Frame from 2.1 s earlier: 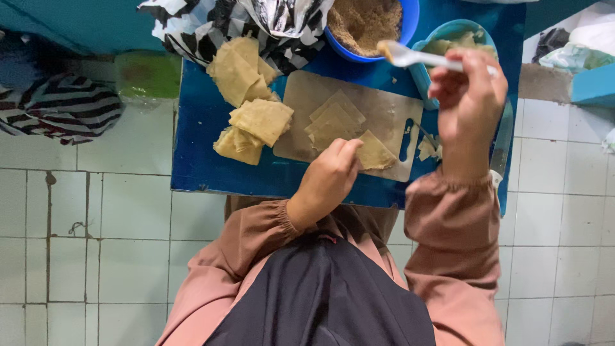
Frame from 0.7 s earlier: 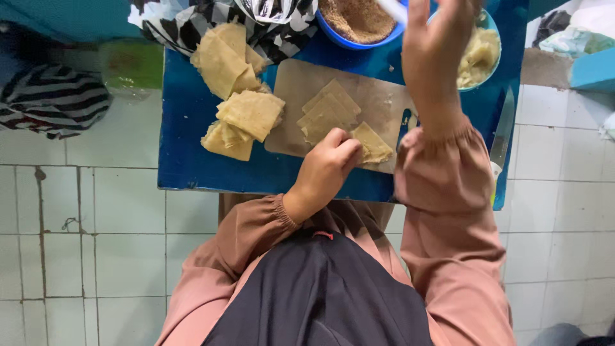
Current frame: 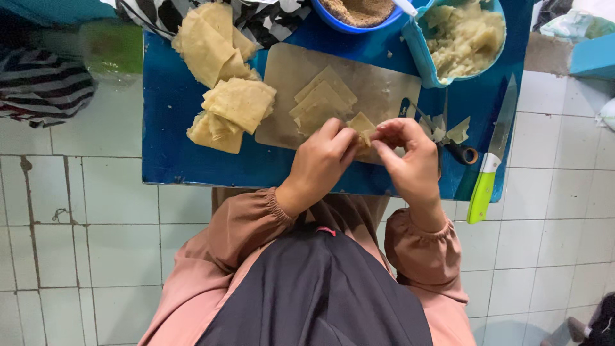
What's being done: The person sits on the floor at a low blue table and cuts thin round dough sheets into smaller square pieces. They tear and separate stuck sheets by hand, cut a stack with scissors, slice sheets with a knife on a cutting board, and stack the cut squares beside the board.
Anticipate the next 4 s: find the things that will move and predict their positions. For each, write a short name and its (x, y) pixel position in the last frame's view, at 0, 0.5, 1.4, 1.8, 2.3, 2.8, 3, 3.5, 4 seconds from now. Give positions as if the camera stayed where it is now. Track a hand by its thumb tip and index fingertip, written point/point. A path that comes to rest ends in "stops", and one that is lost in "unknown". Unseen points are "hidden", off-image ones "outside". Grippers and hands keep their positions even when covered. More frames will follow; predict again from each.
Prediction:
left hand: (356, 145)/(356, 135) (351, 152)/(360, 140) (345, 143)/(348, 138) (349, 134)/(347, 129) (345, 144)/(351, 133) (349, 145)/(347, 139) (351, 145)/(352, 128) (345, 158)/(351, 137) (338, 147)/(351, 117)
right hand: (378, 143)/(382, 130) (371, 159)/(368, 145) (366, 139)/(372, 135) (368, 137)/(371, 133) (368, 143)/(373, 133) (362, 152)/(366, 141) (362, 150)/(365, 140) (362, 151)/(368, 142) (367, 149)/(366, 124)

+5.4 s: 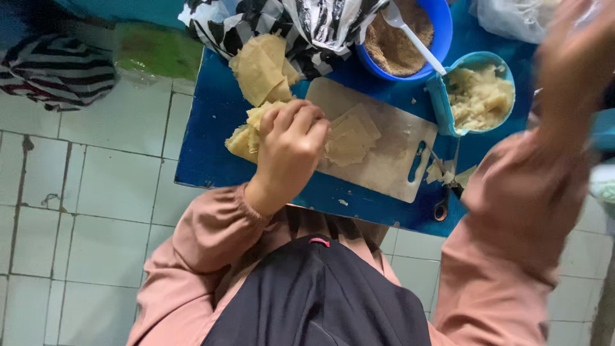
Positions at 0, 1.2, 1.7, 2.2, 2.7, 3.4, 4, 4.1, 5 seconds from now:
white plastic spork: (413, 37) (413, 37) (413, 37) (413, 37) (413, 37) (413, 37) (413, 37) (413, 37) (455, 41)
square dough wrapper: (346, 146) (346, 146) (346, 146) (377, 177) (379, 177) (374, 178) (377, 175) (378, 176) (382, 174)
small pale dough scrap: (438, 172) (436, 176) (401, 199) (395, 193) (403, 186) (403, 186) (403, 186) (403, 186) hidden
left hand: (322, 133)/(326, 123) (325, 160)/(339, 141) (394, 203)/(400, 190) (360, 180)/(365, 174) (355, 179)/(364, 170) (362, 180)/(352, 171) (363, 175)/(352, 165) (362, 175)/(355, 165) (363, 182)/(375, 160)
right hand: (549, 29)/(554, 13) (431, 184)/(435, 184) (423, 202)/(411, 198) (378, 184)/(391, 190) (447, 146)/(451, 138) (399, 184)/(385, 157) (443, 176)/(444, 149) (439, 157)/(444, 144) (457, 27)/(450, 39)

